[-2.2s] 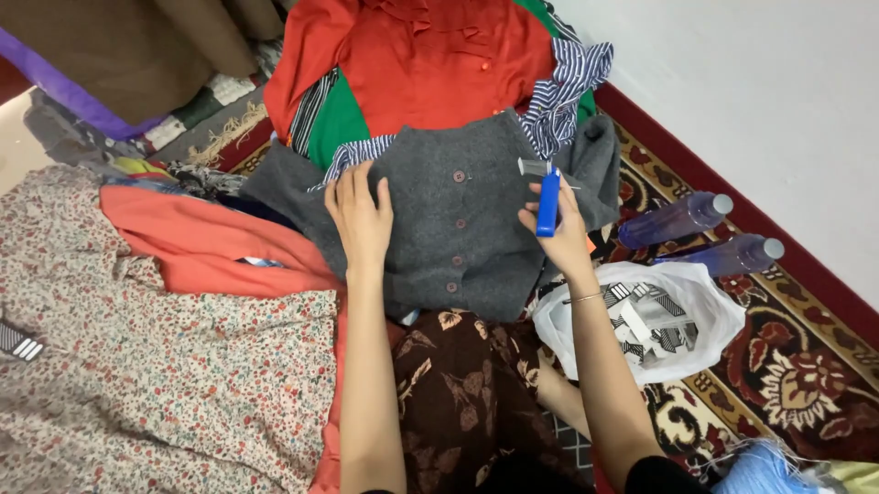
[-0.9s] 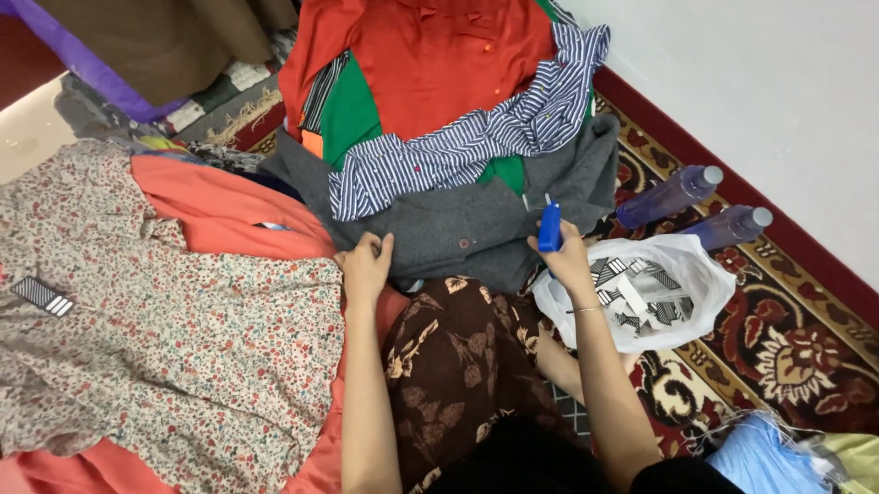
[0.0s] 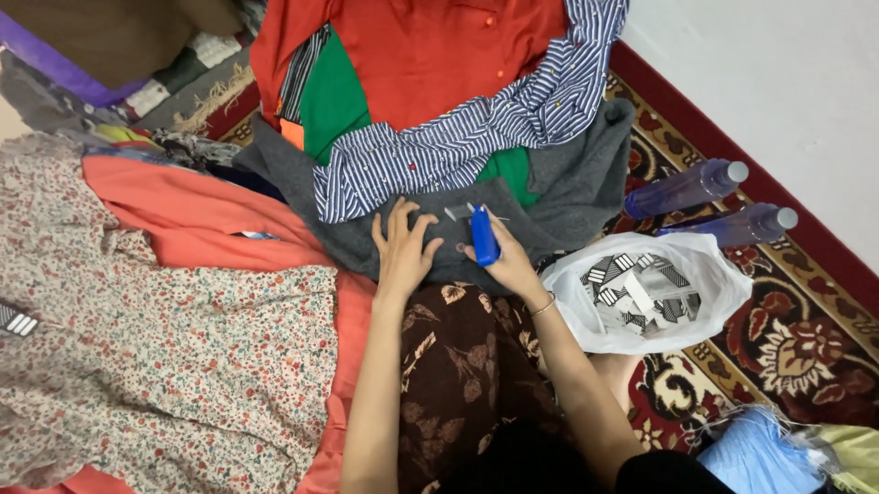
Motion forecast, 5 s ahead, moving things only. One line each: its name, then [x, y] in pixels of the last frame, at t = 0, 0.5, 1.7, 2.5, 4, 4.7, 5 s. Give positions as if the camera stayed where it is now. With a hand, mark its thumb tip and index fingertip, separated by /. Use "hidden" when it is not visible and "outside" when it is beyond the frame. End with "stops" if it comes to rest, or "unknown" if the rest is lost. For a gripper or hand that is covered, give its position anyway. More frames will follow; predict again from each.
blue tagging gun: [483, 237] [506, 231] [488, 237] [594, 243] [678, 298] [700, 290] [689, 284]
gray buttoned cardigan: [450, 231] [453, 232] [455, 230] [452, 226] [435, 217] stops
black-and-white striped tag: hidden hidden hidden hidden hidden [649, 268] [616, 238]
left hand: [440, 242]/[433, 224] [431, 260]/[433, 266] [432, 232]/[402, 201] [432, 238]/[381, 196] [621, 310]/[624, 298] [632, 266]/[642, 251] [603, 251]/[590, 218]
right hand: [461, 250]/[470, 218] [480, 242]/[491, 216] [481, 248]/[491, 237] [576, 224]/[573, 221] [652, 287]/[652, 280] [671, 279]/[674, 269] [653, 273]/[657, 262]

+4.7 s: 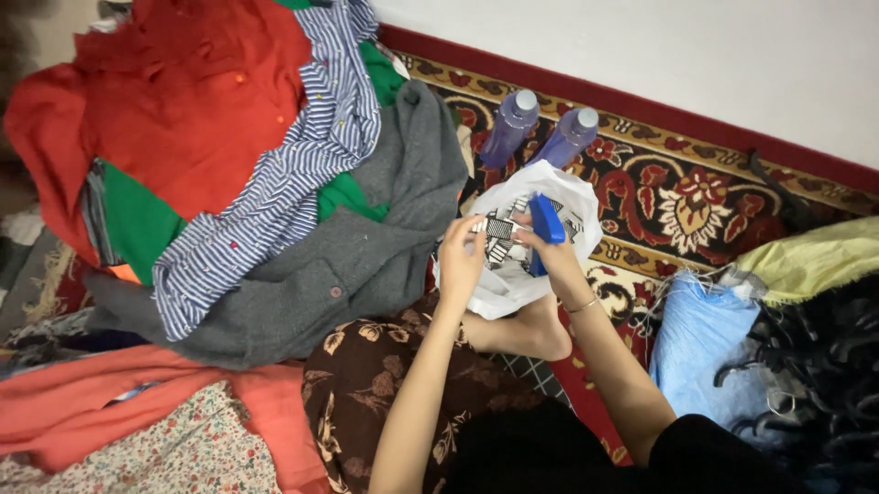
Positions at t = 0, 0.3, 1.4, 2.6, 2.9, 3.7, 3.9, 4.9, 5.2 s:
blue tagging gun: [544, 226] [518, 234] [353, 316] [363, 308] [375, 296] [365, 265] [354, 269] [348, 273] [345, 274]
gray buttoned cardigan: [330, 269] [330, 269] [330, 269] [330, 269] [330, 269] [341, 261] [345, 264] [347, 279] [346, 278]
black-and-white striped tag: [497, 228] [442, 225] [296, 305] [327, 312] [342, 304] [333, 265] [324, 270] [322, 284] [319, 284]
left hand: [483, 234]/[483, 217] [438, 242]/[412, 219] [288, 313]/[293, 295] [326, 304]/[326, 296] [339, 293]/[334, 284] [293, 266]/[275, 252] [293, 263]/[283, 260] [291, 265]/[299, 257] [292, 266]/[298, 256]
right hand: [514, 231]/[517, 217] [484, 242]/[486, 227] [325, 313]/[323, 325] [332, 309]/[340, 324] [351, 292]/[350, 313] [349, 259]/[344, 281] [337, 265]/[335, 287] [334, 268]/[331, 290] [330, 268]/[327, 288]

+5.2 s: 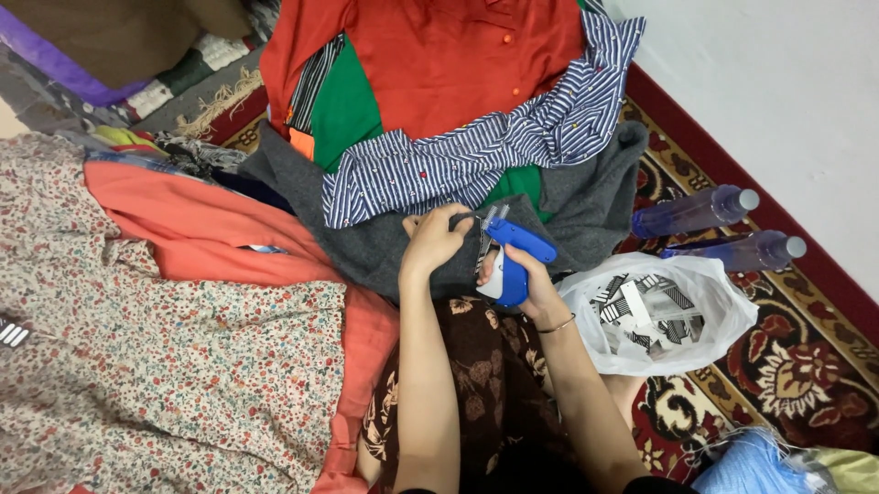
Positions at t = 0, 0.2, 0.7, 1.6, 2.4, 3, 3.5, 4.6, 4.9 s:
black-and-white striped tag: [483, 251] [484, 250] [479, 248] [477, 242] [477, 243] [477, 238] [478, 235] stops
left hand: [470, 222]/[474, 215] [471, 221]/[475, 214] [470, 221]/[474, 216] [466, 221]/[474, 210] [467, 221]/[476, 210] [467, 222]/[476, 210] [472, 220]/[481, 206] [484, 216]/[484, 205] [484, 210]/[484, 202]
right hand: [505, 244]/[487, 258] [504, 245]/[486, 260] [483, 245]/[482, 260] [476, 258]/[477, 246] [475, 257]/[478, 234] [476, 253]/[479, 231] [486, 245]/[495, 220] [484, 235]/[477, 246] [492, 231]/[477, 245]

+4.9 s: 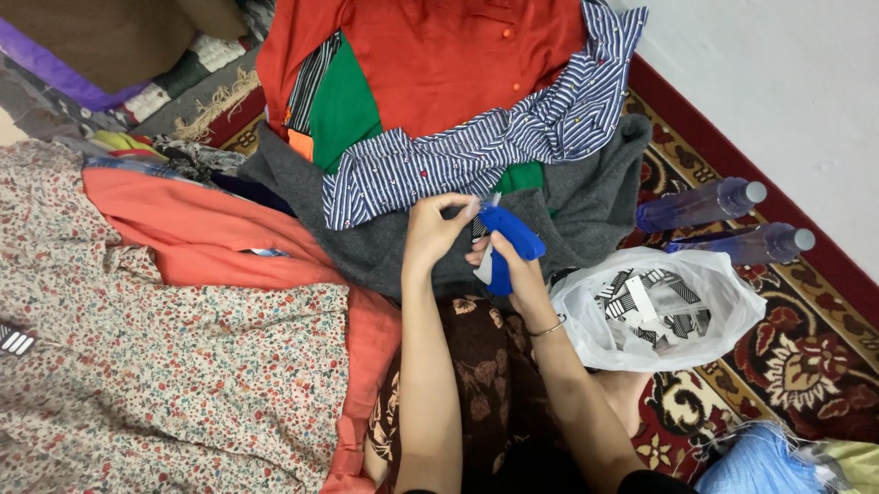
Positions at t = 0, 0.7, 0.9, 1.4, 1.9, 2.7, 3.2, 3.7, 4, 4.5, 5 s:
left hand: [483, 209]/[483, 200] [479, 202]/[481, 194] [479, 203]/[478, 192] [477, 208]/[476, 189] [473, 208]/[466, 182] [469, 205]/[468, 193] [471, 205]/[469, 194] [485, 220]/[484, 216] [481, 223]/[481, 221] [479, 226]/[477, 230] [479, 225]/[476, 230]
right hand: [491, 230]/[477, 244] [501, 233]/[491, 229] [503, 228]/[485, 230] [500, 229]/[481, 243] [496, 230]/[482, 248] [512, 229]/[496, 251] [519, 228]/[489, 244] [518, 221]/[485, 239] [505, 221]/[477, 232] [515, 223]/[481, 234] [509, 219]/[477, 233]

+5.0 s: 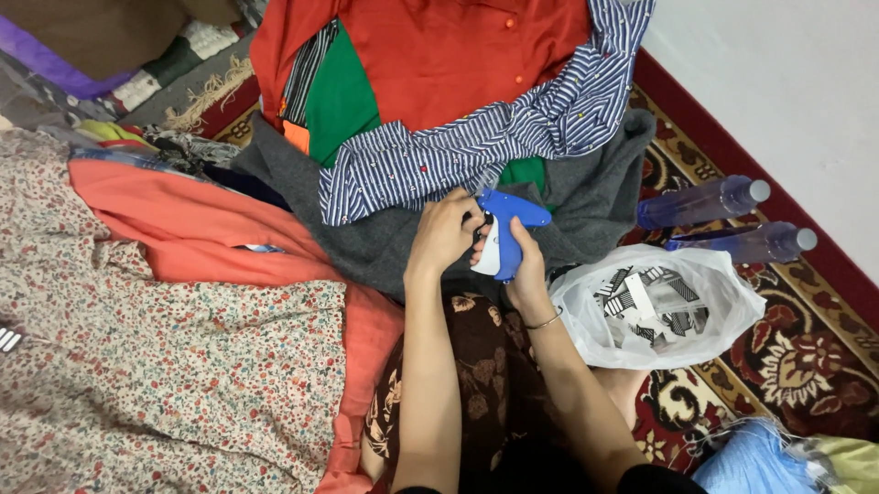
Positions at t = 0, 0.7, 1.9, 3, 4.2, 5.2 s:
left hand: [481, 222]/[478, 227] [467, 211]/[466, 186] [469, 209]/[460, 178] [456, 207]/[471, 201] [472, 195]/[466, 205] [470, 191]/[472, 200]

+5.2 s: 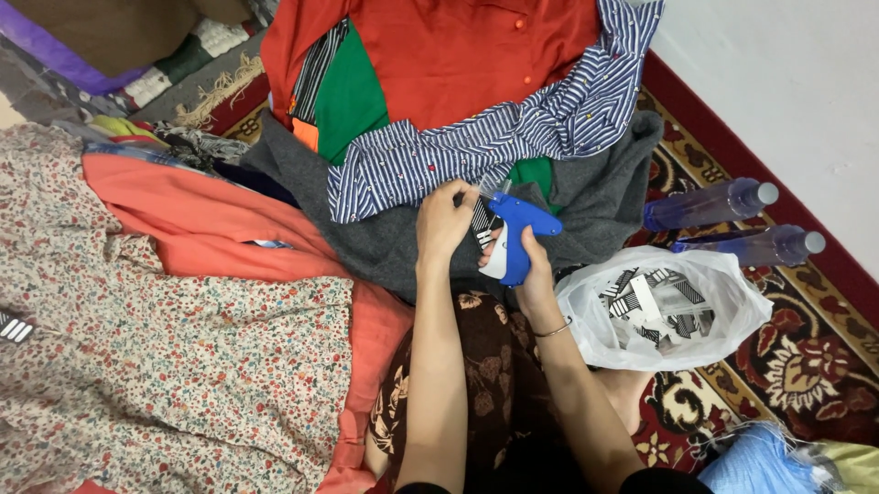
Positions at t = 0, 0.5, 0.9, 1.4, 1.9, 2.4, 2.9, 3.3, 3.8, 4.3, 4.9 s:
blue tagging gun: [518, 231] [572, 227] [570, 230] [570, 231] [591, 227] [611, 237] [557, 246] [543, 254] [531, 251] [534, 254] [533, 259]
gray buttoned cardigan: [467, 255] [478, 244] [479, 241] [479, 241] [479, 243] [479, 243] [475, 244] [474, 243] [471, 240] [471, 242] [445, 254]
left hand: [476, 189]/[478, 198] [461, 184]/[467, 197] [466, 191]/[465, 184] [463, 205]/[482, 209] [472, 208]/[481, 198] [464, 242]/[427, 193] [412, 297]/[389, 216] [385, 275]/[389, 238] [391, 263]/[384, 239] [390, 258]/[378, 237] [380, 276]/[368, 265]
right hand: [525, 226]/[490, 234] [586, 221]/[546, 224] [580, 225]/[544, 226] [577, 227]/[542, 227] [569, 237]/[575, 212] [575, 238]/[595, 211] [535, 271]/[559, 238] [560, 276]/[553, 246] [542, 253]/[547, 245] [541, 259]/[548, 252] [521, 273]/[540, 241]

